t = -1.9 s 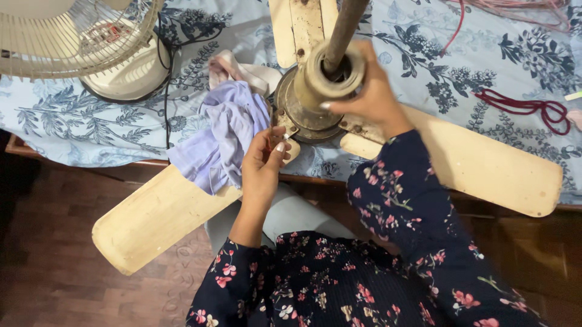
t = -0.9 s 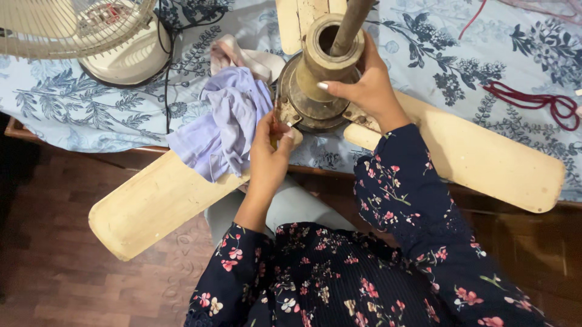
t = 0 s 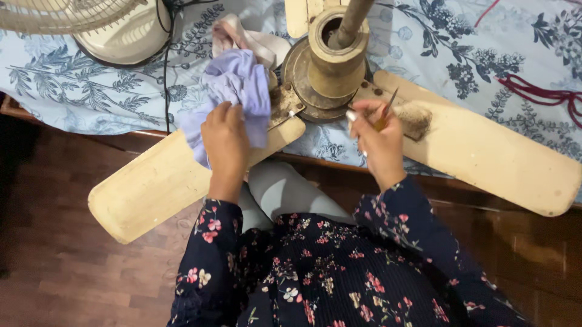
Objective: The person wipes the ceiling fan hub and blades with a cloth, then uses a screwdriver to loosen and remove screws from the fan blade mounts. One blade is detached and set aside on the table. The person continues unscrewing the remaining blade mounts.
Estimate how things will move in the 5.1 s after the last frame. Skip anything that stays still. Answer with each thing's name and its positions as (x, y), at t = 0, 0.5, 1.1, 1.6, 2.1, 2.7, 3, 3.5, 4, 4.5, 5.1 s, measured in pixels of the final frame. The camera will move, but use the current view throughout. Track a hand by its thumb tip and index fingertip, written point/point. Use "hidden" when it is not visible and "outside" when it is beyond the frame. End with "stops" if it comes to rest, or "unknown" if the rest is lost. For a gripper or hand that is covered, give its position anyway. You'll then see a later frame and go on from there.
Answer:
lavender cloth: (232, 95) (277, 42) outside outside (293, 2) (326, 48) (366, 129) (382, 83) (467, 134) (532, 159) (421, 83)
small orange-handled screwdriver: (385, 113) (375, 41) hidden hidden hidden hidden hidden hidden hidden hidden hidden
cream three-blade ceiling fan: (327, 77) (325, 76) (320, 109) (350, 74) (344, 88) (343, 68) (343, 68) (337, 75) (343, 68) (363, 74) (348, 72)
left hand: (238, 115)/(234, 98) (294, 66)/(299, 41) (344, 49)/(301, 1) (390, 16)/outside (337, 38)/(334, 2) (357, 81)/(362, 42) (359, 92)/(353, 80) (370, 49)/(346, 3) (375, 49)/(351, 12) (380, 58)/(353, 21) (381, 56)/(358, 17)
right hand: (357, 113)/(359, 105) (339, 35)/outside (387, 20)/(388, 8) (443, 20)/outside (380, 52)/(390, 20) (406, 100)/(406, 70) (386, 136)/(387, 122) (371, 113)/(373, 99) (442, 144)/(451, 145) (535, 176)/(541, 171) (367, 75)/(366, 63)

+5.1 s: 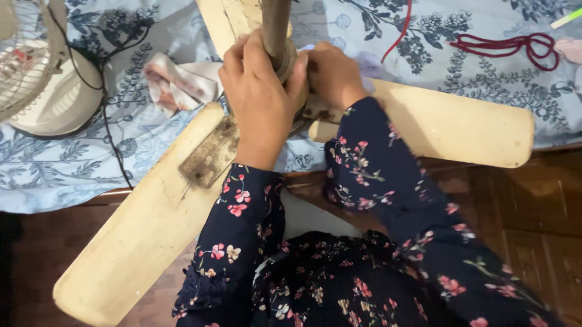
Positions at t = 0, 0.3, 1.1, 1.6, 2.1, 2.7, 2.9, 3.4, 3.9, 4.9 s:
lavender cloth: (366, 65) (352, 84) (377, 32) stops
small orange-handled screwdriver: hidden hidden (224, 183) (216, 152) (208, 120) hidden hidden hidden (223, 116) hidden
cream three-blade ceiling fan: (268, 86) (257, 92) (254, 95) (254, 95) (256, 95) (257, 94) (257, 93) (257, 94) (258, 92) (260, 89)
left hand: (301, 58)/(257, 28) (291, 61)/(245, 32) (237, 192)/(224, 173) (188, 150)/(191, 131) (196, 131)/(196, 124) (199, 125)/(198, 120) (202, 126)/(201, 120) (201, 122)/(200, 119) (205, 119)/(206, 114) (198, 123)/(191, 119)
right hand: (310, 72)/(306, 59) (358, 69)/(355, 48) (272, 175)/(266, 144) (240, 166)/(237, 141) (236, 166)/(234, 131) (235, 167)/(231, 129) (235, 167)/(231, 130) (234, 168)/(231, 130) (235, 169)/(230, 130) (247, 168)/(234, 131)

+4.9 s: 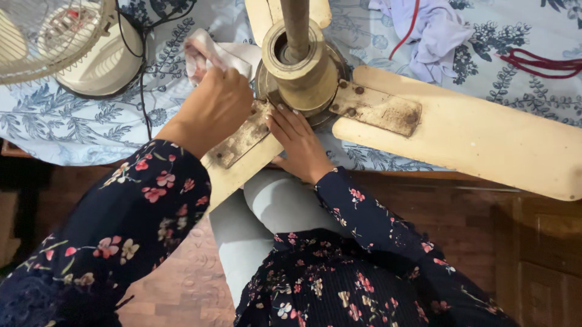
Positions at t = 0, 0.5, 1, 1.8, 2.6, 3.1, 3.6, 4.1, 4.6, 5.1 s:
small orange-handled screwdriver: hidden hidden (270, 101) hidden (258, 95) (251, 90) (262, 95) (267, 99) (268, 96) hidden
left hand: (237, 104)/(231, 100) (242, 98)/(237, 100) (244, 101)/(243, 98) (257, 98)/(254, 99) (241, 59)/(245, 62) (253, 82)/(244, 68) (254, 85)/(248, 70) (256, 85)/(249, 67) (255, 80)/(254, 81) (228, 67)/(240, 96)

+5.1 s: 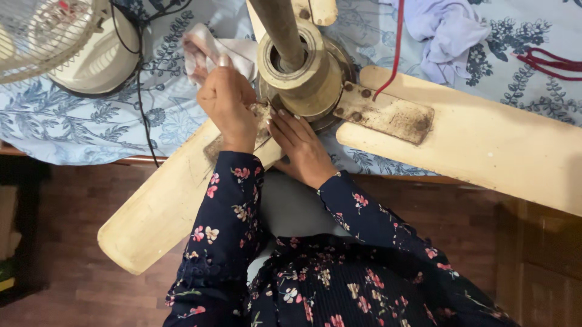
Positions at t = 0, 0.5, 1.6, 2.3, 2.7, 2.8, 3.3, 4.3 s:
left hand: (220, 63)/(234, 95) (237, 57)/(240, 89) (231, 50)/(239, 84) (248, 58)/(257, 82) (264, 58)/(256, 86) (265, 49)/(253, 85) (230, 42)/(250, 78) (236, 74)/(237, 82)
right hand: (276, 160)/(269, 123) (276, 159)/(268, 124) (275, 162)/(266, 127) (262, 131)/(275, 86) (239, 94)/(243, 74) (237, 92)/(243, 71) (238, 96)/(242, 73) (246, 121)/(233, 85)

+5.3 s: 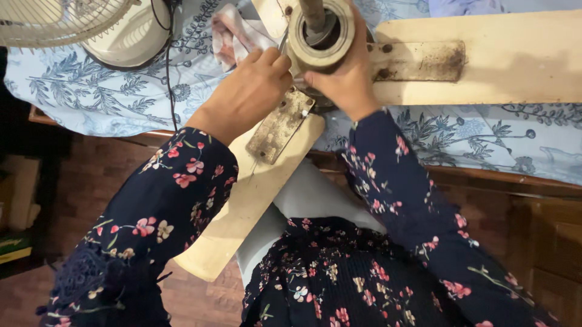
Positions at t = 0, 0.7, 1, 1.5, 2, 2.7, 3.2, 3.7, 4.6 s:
cream three-blade ceiling fan: (326, 59) (325, 61) (324, 61) (323, 61) (322, 60) (315, 59) (315, 62) (311, 63) (310, 57)
left hand: (273, 90)/(274, 86) (268, 96)/(259, 97) (268, 89)/(262, 86) (268, 94)/(265, 89) (271, 99)/(264, 97) (260, 101)/(255, 105) (255, 101)/(252, 96) (258, 89)/(257, 85) (263, 76)/(262, 70)
right hand: (302, 76)/(346, 10) (295, 68)/(340, 15) (293, 66)/(335, 11) (291, 67)/(337, 9) (291, 67)/(342, 10) (286, 75)/(331, 15) (287, 67)/(330, 17) (283, 66)/(328, 16) (301, 114)/(304, 94)

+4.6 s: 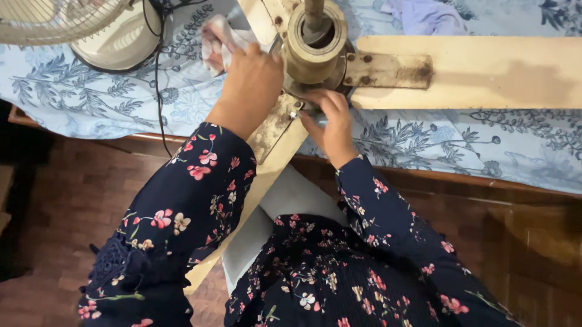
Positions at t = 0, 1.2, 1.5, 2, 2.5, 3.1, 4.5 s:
left hand: (269, 78)/(268, 72) (271, 84)/(275, 74) (271, 85)/(270, 82) (275, 89)/(274, 90) (272, 91)/(270, 86) (273, 92)/(269, 82) (271, 90)/(273, 79)
right hand: (304, 115)/(308, 96) (282, 106)/(292, 87) (283, 105)/(290, 89) (287, 103)/(287, 98) (287, 103)/(288, 94) stops

